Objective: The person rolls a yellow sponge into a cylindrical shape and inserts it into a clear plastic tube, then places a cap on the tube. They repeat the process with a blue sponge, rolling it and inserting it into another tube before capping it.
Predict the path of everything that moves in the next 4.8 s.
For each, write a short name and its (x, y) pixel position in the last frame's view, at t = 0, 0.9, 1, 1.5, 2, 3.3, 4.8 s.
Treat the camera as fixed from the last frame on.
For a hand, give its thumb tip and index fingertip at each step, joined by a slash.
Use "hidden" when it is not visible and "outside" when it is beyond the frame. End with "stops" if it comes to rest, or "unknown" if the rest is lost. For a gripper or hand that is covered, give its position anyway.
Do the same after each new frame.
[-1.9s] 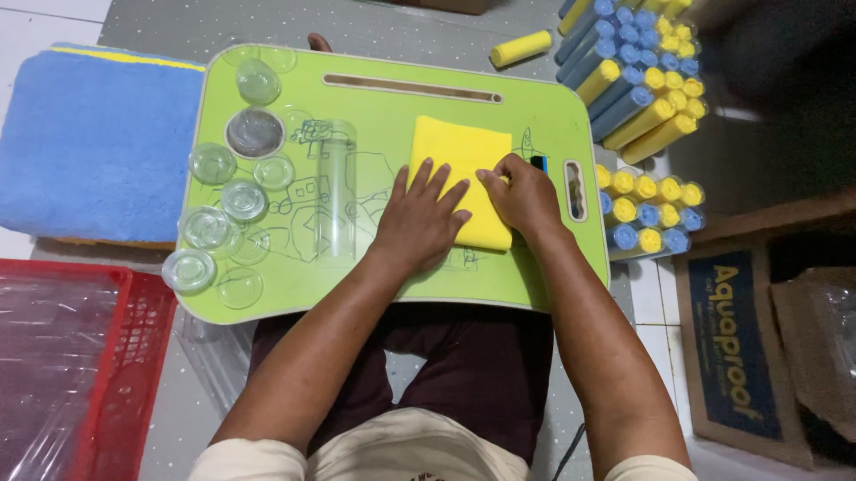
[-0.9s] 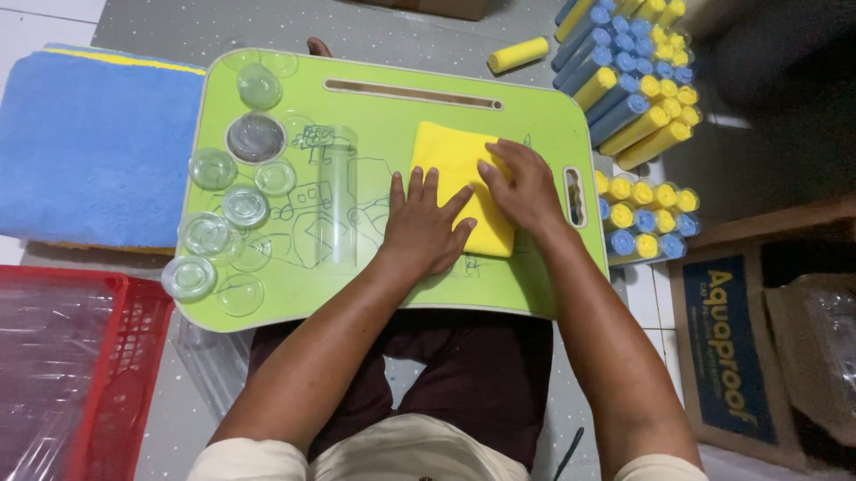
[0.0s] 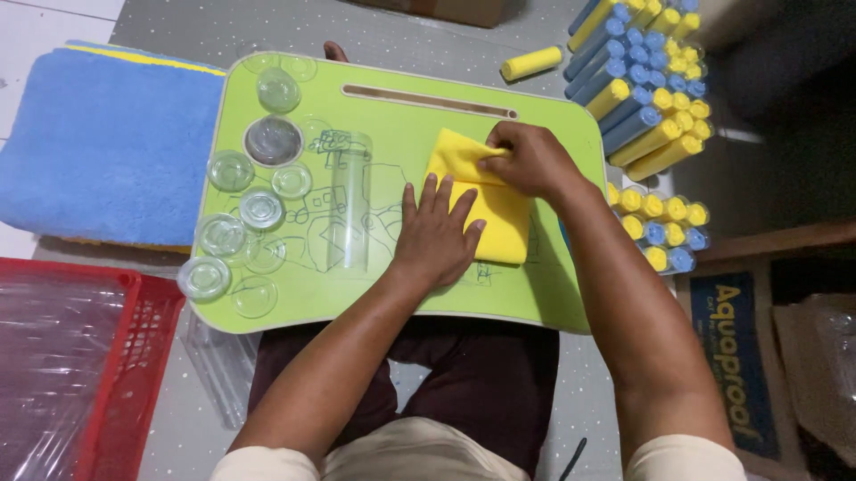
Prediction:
yellow sponge cloth: (477, 198) (479, 221) (480, 222) (477, 225) (470, 224) (475, 215) (474, 207)
left hand: (483, 221)/(475, 193) (453, 199)/(446, 202) (454, 204)/(450, 205) (467, 254)/(466, 211) (465, 259)/(463, 215) (456, 234)/(445, 229) (456, 213)/(449, 196)
right hand: (485, 166)/(492, 150) (509, 222)/(506, 220) (511, 227)/(514, 230) (505, 252)/(504, 238) (472, 242)/(482, 205) (498, 237)/(496, 231) (487, 221)/(484, 213)

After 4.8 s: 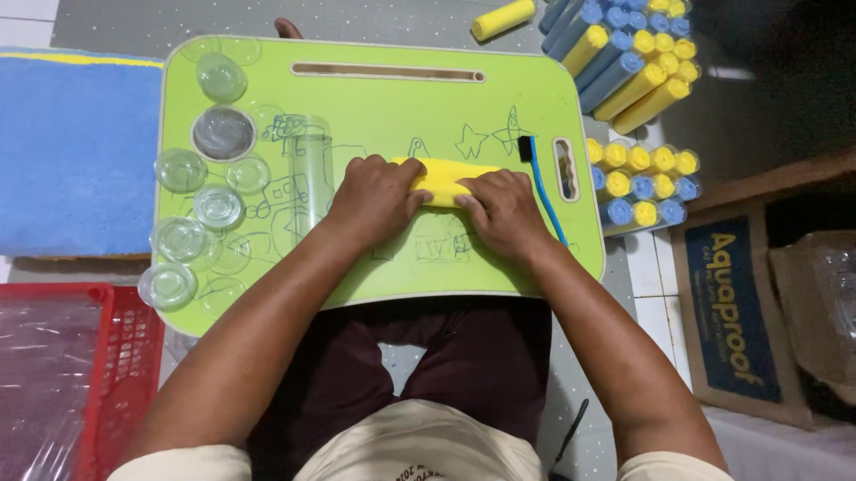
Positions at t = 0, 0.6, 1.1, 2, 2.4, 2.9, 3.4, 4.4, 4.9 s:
yellow sponge cloth: (445, 183) (444, 180) (446, 177) (436, 173) (430, 177) (427, 179) (430, 190) (431, 195) (415, 275)
clear plastic tube: (312, 186) (312, 186) (312, 186) (312, 186) (312, 186) (312, 186) (312, 186) (316, 188) (349, 155)
left hand: (427, 192)/(419, 175) (435, 199)/(418, 186) (439, 195)/(430, 181) (426, 184)/(414, 175) (426, 168)/(420, 170) (424, 186)/(421, 152) (421, 202)/(418, 179) (337, 191)/(289, 139) (372, 164)/(313, 141)
right hand: (460, 197)/(457, 188) (460, 184)/(458, 171) (442, 202)/(445, 178) (448, 176)/(453, 171) (436, 160)/(451, 168) (434, 178)/(449, 172) (423, 213)/(437, 166) (429, 208)/(427, 177) (417, 288)/(410, 258)

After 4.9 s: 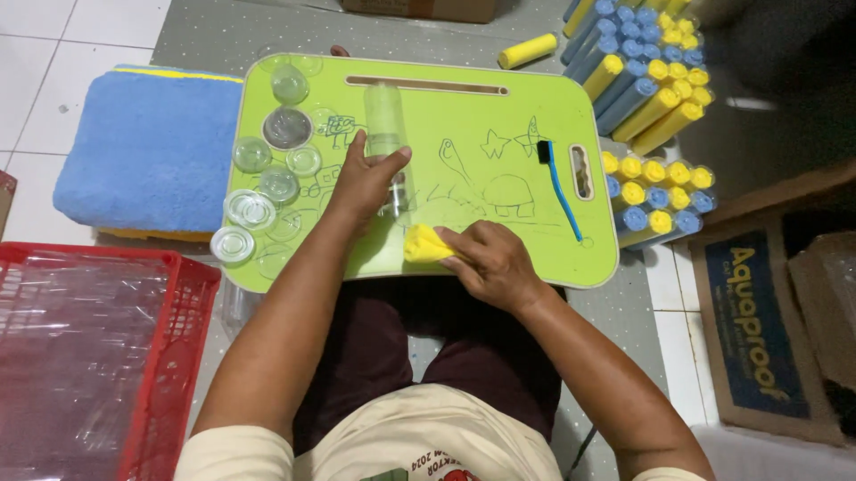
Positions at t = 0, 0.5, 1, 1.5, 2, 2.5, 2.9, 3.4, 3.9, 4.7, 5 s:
yellow sponge cloth: (441, 249) (462, 220) (462, 209) (459, 204) (461, 204) (457, 203) (455, 203) (450, 200) (446, 211) (438, 204) (438, 208)
clear plastic tube: (389, 151) (397, 135) (388, 129) (382, 133) (384, 136) (386, 138) (381, 142) (380, 132) (389, 137) stops
left hand: (410, 151)/(360, 136) (423, 146)/(370, 132) (418, 136)/(365, 131) (410, 134)/(363, 137) (408, 135)/(364, 142) (400, 135)/(368, 142) (400, 134)/(363, 147) (415, 141)/(372, 131) (418, 155)/(390, 136) (420, 156)/(391, 139) (413, 151)/(391, 137)
right hand: (443, 260)/(438, 232) (461, 227)/(462, 198) (460, 218)/(464, 185) (454, 216)/(448, 195) (457, 213)/(447, 193) (459, 214)/(451, 190) (452, 211)/(442, 192) (445, 212)/(463, 174) (434, 213)/(442, 200) (447, 216)/(466, 200) (452, 237)/(465, 201)

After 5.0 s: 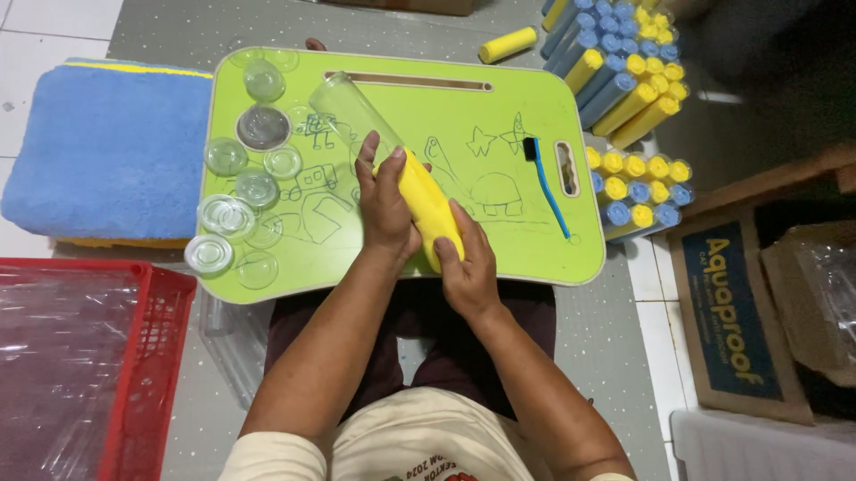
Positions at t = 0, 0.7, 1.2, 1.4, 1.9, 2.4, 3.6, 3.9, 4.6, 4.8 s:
yellow sponge cloth: (428, 210) (415, 196) (417, 198) (417, 199) (403, 184) (405, 176) (399, 179) (401, 178) (398, 174) (391, 169)
clear plastic tube: (376, 143) (378, 154) (380, 152) (382, 150) (382, 155) (392, 161) (394, 170) stops
left hand: (401, 152)/(376, 137) (405, 162)/(383, 148) (402, 158)/(380, 144) (402, 162)/(386, 145) (396, 157)/(384, 153) (415, 169)/(399, 162) (415, 166)/(397, 168) (408, 163)/(400, 168) (424, 172)/(404, 175) (406, 162)/(396, 167)
right hand: (443, 240)/(455, 202) (433, 235)/(451, 204) (455, 228)/(454, 210) (452, 237)/(456, 217) (437, 242)/(458, 209) (439, 229)/(461, 214) (432, 236)/(449, 219) (444, 242)/(452, 228) (437, 247)/(433, 228) (444, 246)/(449, 221)

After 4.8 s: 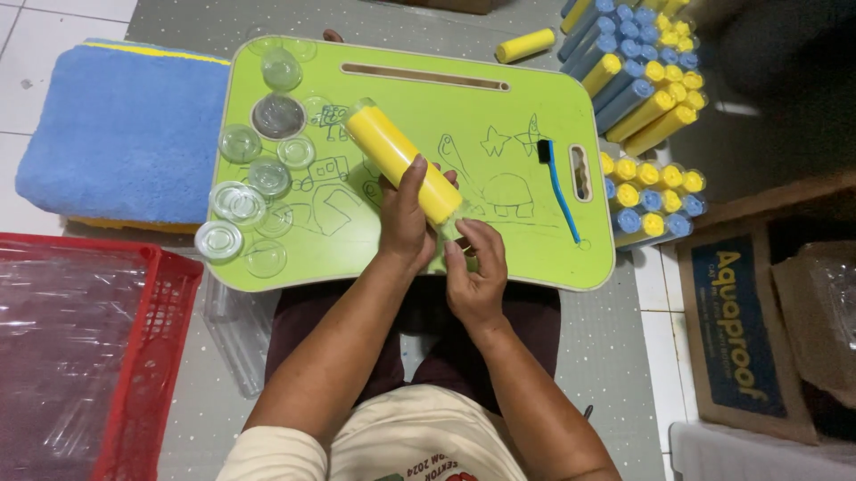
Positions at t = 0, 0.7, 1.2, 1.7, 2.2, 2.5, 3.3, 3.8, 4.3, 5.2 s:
yellow sponge cloth: (404, 164) (413, 174) (422, 156) (409, 142) (389, 169) (387, 169) (395, 152) (391, 157) (390, 157) (397, 163)
clear plastic tube: (408, 171) (420, 182) (422, 156) (409, 142) (389, 169) (387, 169) (393, 158) (389, 162) (388, 163) (396, 168)
clear round plastic cap: (265, 257) (265, 257) (265, 257) (271, 258) (276, 259) (281, 258) (399, 133) (394, 140) (394, 143) (399, 149)
left hand: (420, 158)/(409, 162) (401, 161)/(422, 170) (405, 177)/(436, 204) (290, 274)/(268, 256) (298, 277)/(280, 262) (302, 270)/(275, 257) (411, 154)/(399, 112) (408, 162)/(402, 123) (393, 139)/(392, 113) (382, 127)/(405, 122)
right hand: (454, 244)/(460, 219) (438, 242)/(473, 212) (420, 163)/(443, 114) (407, 151)/(419, 104) (387, 172)/(405, 123) (385, 175)/(399, 115) (393, 165)/(414, 107) (396, 172)/(415, 109) (394, 175)/(405, 117) (397, 169)/(406, 119)

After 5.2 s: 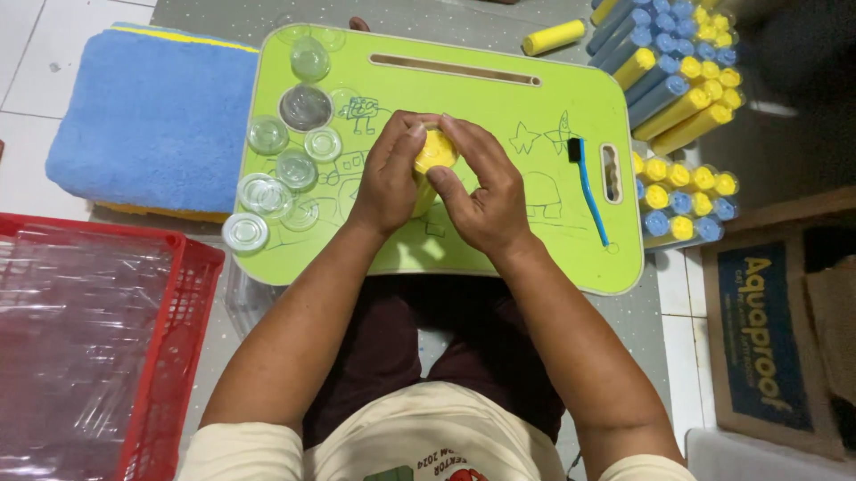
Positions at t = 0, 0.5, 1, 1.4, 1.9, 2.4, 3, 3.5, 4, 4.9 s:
yellow sponge cloth: (429, 163) (438, 168) (684, 242) (782, 266) (713, 246) (704, 242) (728, 247) (728, 247) hidden hidden
clear plastic tube: (428, 168) (437, 173) (684, 242) (780, 266) (711, 246) (704, 242) (728, 247) (728, 247) hidden hidden
clear round plastic cap: (433, 150) (440, 158) (698, 237) (801, 267) (727, 243) (717, 241) (743, 244) (743, 244) hidden hidden
blue sponge cloth: (155, 123) (155, 123) (155, 123) (155, 123) (155, 123) (155, 123) (155, 123) (155, 123) (172, 124) (118, 84)
left hand: (417, 126)/(440, 121) (411, 138)/(425, 115) (686, 213)/(686, 189) (719, 312)/(723, 291) (673, 319)/(675, 300) (673, 317)/(673, 299) (686, 278)/(689, 263) (431, 198)/(422, 189) (233, 192)/(230, 188) (118, 117)/(83, 82)
right hand: (432, 171)/(444, 120) (438, 185)/(464, 122) (671, 258)/(734, 210) (775, 272)/(839, 259) (708, 250)/(755, 237) (701, 253)/(753, 239) (707, 238)/(730, 227) (428, 175)/(418, 165) (206, 169)/(211, 173) (129, 66)/(90, 54)

